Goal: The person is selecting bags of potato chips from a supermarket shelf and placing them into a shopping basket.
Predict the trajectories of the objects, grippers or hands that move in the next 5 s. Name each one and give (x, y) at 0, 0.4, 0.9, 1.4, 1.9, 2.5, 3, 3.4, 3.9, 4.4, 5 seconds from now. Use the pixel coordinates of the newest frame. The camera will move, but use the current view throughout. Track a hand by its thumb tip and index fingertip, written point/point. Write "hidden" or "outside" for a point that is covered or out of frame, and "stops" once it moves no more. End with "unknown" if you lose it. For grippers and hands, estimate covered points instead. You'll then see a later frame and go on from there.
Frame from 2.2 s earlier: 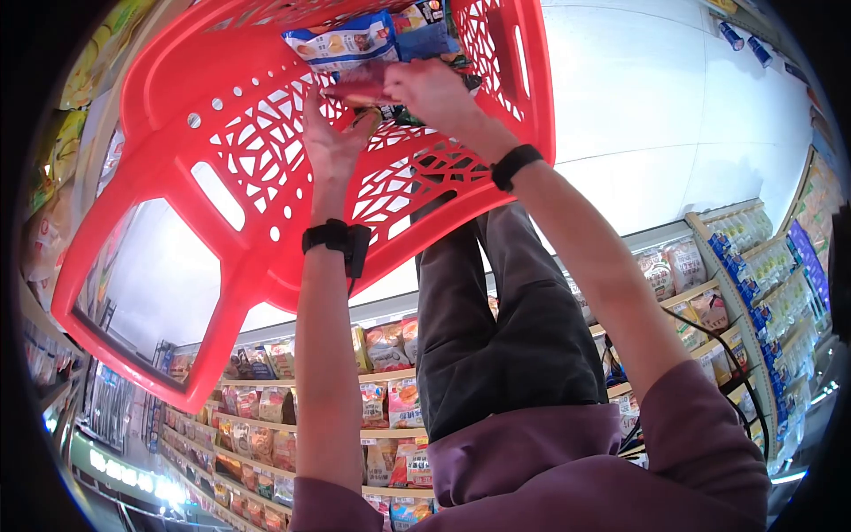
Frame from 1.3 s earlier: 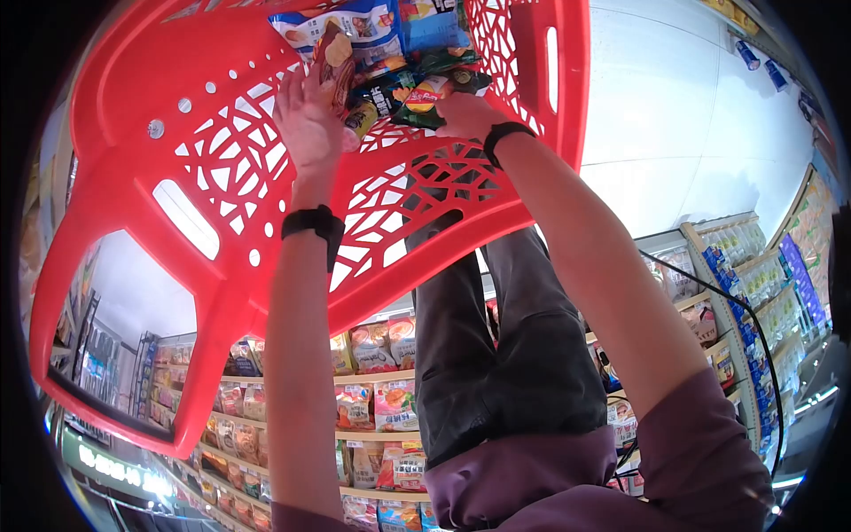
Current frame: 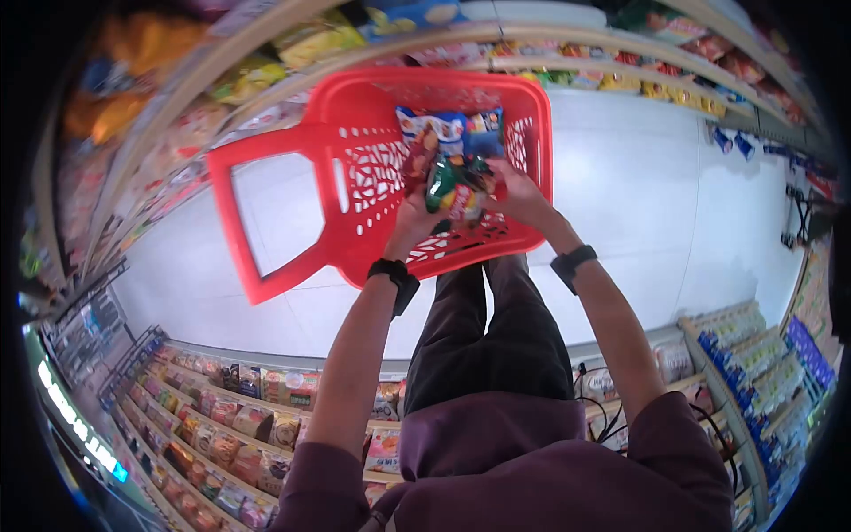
dark green Lay's chip bag: (460, 190) (416, 265) (316, 312) (246, 295) (217, 343) (237, 446) outside (246, 531) (232, 490) (272, 317) (272, 321)
left hand: (451, 214)/(433, 189) (399, 258)/(396, 208) (332, 337)/(317, 260) (276, 291)/(298, 237) (194, 306)/(206, 259) (162, 318)/(176, 313) (129, 369)/(149, 368) (112, 411)/(136, 414) (178, 357)/(208, 323) (209, 302)/(249, 270) (209, 308)/(236, 292)
right hand: (483, 202)/(488, 163) (444, 294)/(440, 206) (338, 295)/(399, 189) (413, 330)/(434, 291) (466, 299)/(458, 298) (513, 477)/(530, 418) unknown

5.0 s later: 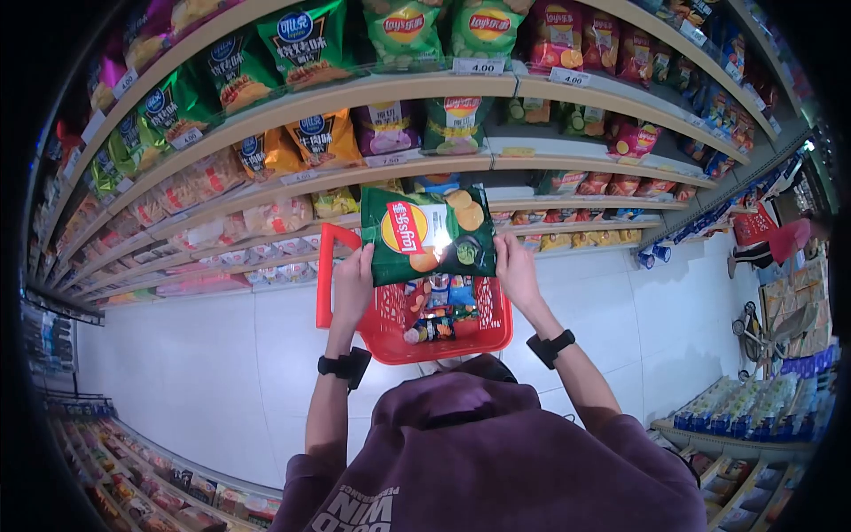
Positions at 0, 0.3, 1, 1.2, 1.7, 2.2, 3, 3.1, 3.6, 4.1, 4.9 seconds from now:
dark green Lay's chip bag: (428, 233) (432, 254) (422, 293) (421, 277) (424, 230) (402, 234) (406, 243) (407, 248) (407, 250) (400, 250) (378, 237)
left hand: (369, 248)/(370, 259) (393, 251)/(388, 252) (392, 274)/(391, 264) (383, 257)/(363, 223) (425, 275)/(407, 234) (400, 268)/(380, 230) (395, 273)/(382, 238) (392, 268)/(381, 236) (398, 281)/(384, 247) (377, 262)/(381, 252) (374, 258)/(356, 240)
right hand: (499, 241)/(499, 243) (476, 284)/(476, 279) (436, 265)/(437, 257) (436, 247)/(438, 239) (452, 176)/(451, 163) (421, 250)/(431, 217) (438, 219)/(431, 206) (443, 210)/(432, 211) (445, 210)/(441, 203) (420, 243)/(431, 214) (392, 293)/(414, 227)

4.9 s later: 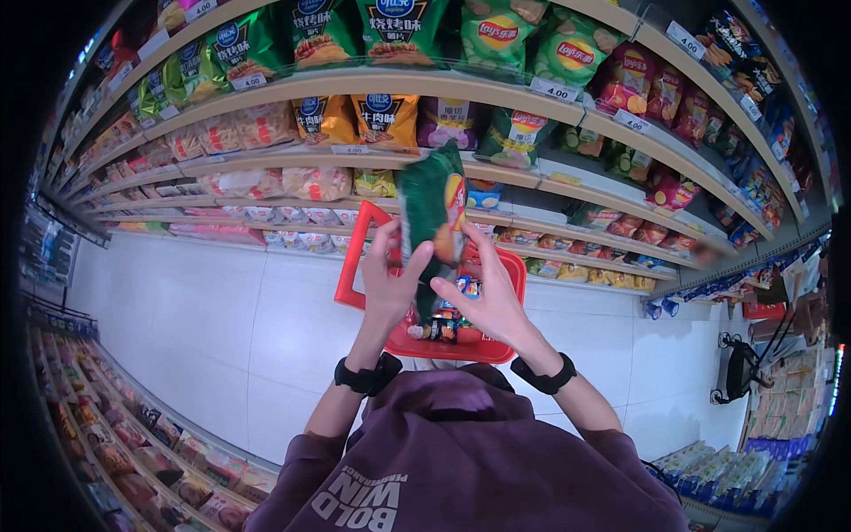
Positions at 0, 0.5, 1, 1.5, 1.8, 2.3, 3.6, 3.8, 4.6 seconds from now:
dark green Lay's chip bag: (435, 226) (467, 237) (448, 231) (443, 256) (443, 260) (444, 265) (457, 225) (480, 232) (471, 292)
left hand: (426, 245)/(410, 224) (435, 256)/(411, 218) (435, 284)/(421, 241) (427, 261)/(420, 237) (425, 260)/(418, 239) (424, 259)/(420, 247) (457, 283)/(432, 240) (469, 293)/(472, 266) (462, 304)/(449, 291)
right hand: (439, 283)/(471, 225) (476, 261)/(483, 230) (458, 276)/(466, 234) (467, 246)/(469, 224) (471, 242)/(470, 224) (469, 244)/(468, 230) (450, 285)/(472, 234) (477, 262)/(487, 236) (487, 292)/(498, 285)

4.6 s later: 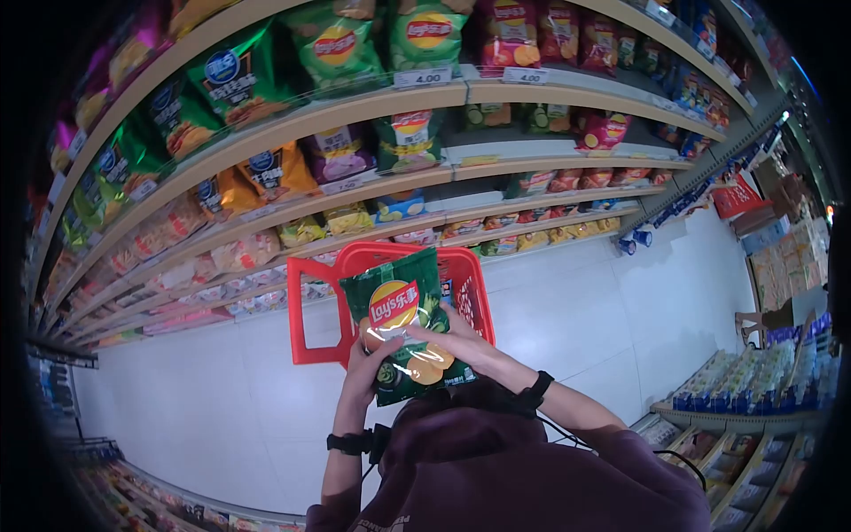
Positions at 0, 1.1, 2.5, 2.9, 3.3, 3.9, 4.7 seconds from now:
dark green Lay's chip bag: (403, 326) (631, 304) (604, 231) (632, 246) (661, 252) (666, 257) (665, 259)
left hand: (398, 341)/(386, 328) (632, 308)/(612, 298) (604, 243)/(581, 235) (642, 266)/(624, 247) (669, 270)/(654, 248) (673, 273)/(657, 254) (675, 274)/(659, 254)
right hand: (410, 329)/(432, 305) (647, 307)/(632, 294) (631, 243)/(606, 228) (653, 269)/(634, 248) (676, 273)/(663, 255) stops

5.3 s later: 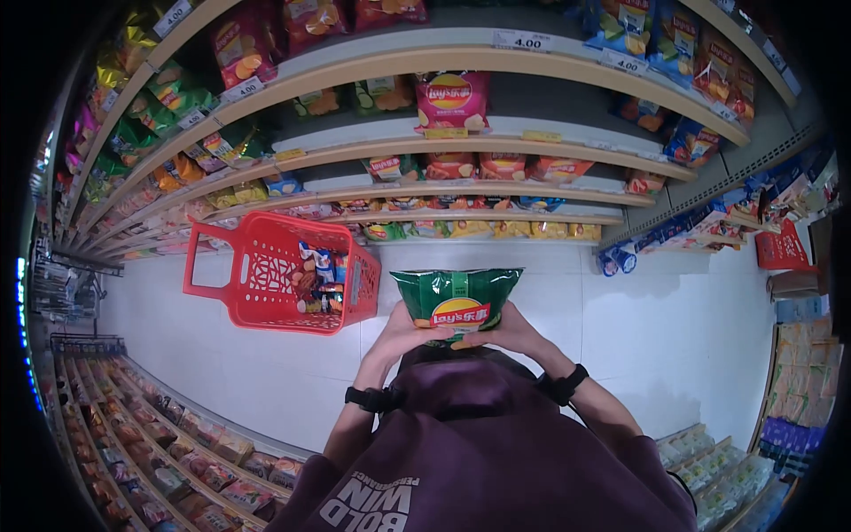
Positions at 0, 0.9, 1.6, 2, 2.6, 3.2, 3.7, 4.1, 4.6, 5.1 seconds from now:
dark green Lay's chip bag: (456, 303) (430, 288) (415, 287) (334, 285) (304, 289) (298, 292) (297, 297) (366, 297) (448, 305) (493, 286)
left hand: (453, 336)/(445, 293) (405, 289)/(413, 284) (387, 283)/(398, 285) (308, 280)/(325, 280) (279, 284)/(296, 286) (271, 286)/(289, 289) (275, 290)/(291, 289) (337, 288)/(351, 286) (424, 293)/(428, 298) (482, 311)/(465, 277)
right hand: (467, 340)/(467, 301) (449, 295)/(457, 272) (438, 280)/(443, 274) (347, 275)/(362, 270) (315, 285)/(334, 280) (308, 289)/(326, 285) (307, 291)/(323, 285) (383, 293)/(389, 288) (476, 305)/(471, 298) (532, 305)/(521, 284)

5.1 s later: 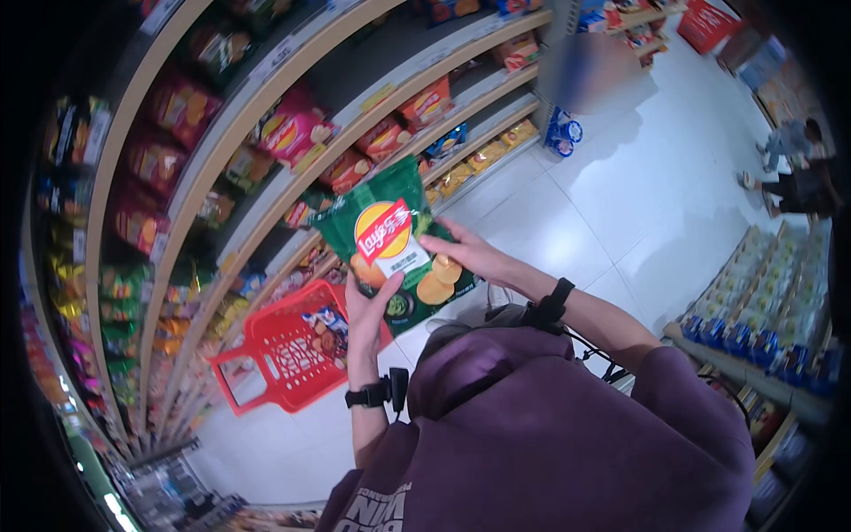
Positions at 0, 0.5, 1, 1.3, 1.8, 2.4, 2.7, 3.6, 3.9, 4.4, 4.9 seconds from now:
dark green Lay's chip bag: (392, 247) (403, 260) (405, 271) (408, 243) (356, 179) (376, 158) (419, 139) (431, 169) (422, 182) (433, 171) (436, 176)
left hand: (395, 274)/(372, 256) (381, 274)/(373, 261) (375, 279)/(379, 271) (376, 246)/(383, 240) (329, 184)/(336, 181) (355, 165)/(358, 170) (399, 144)/(395, 153) (431, 200)/(417, 198) (422, 212)/(409, 209) (428, 200)/(415, 196) (430, 202)/(418, 201)
right hand: (423, 239)/(424, 226) (419, 233)/(411, 237) (415, 241)/(415, 248) (420, 214)/(422, 220) (365, 151)/(376, 158) (381, 127)/(387, 137) (424, 109)/(425, 122) (451, 166)/(446, 161) (441, 179)/(435, 173) (452, 172)/(448, 167) (450, 172)/(448, 170)

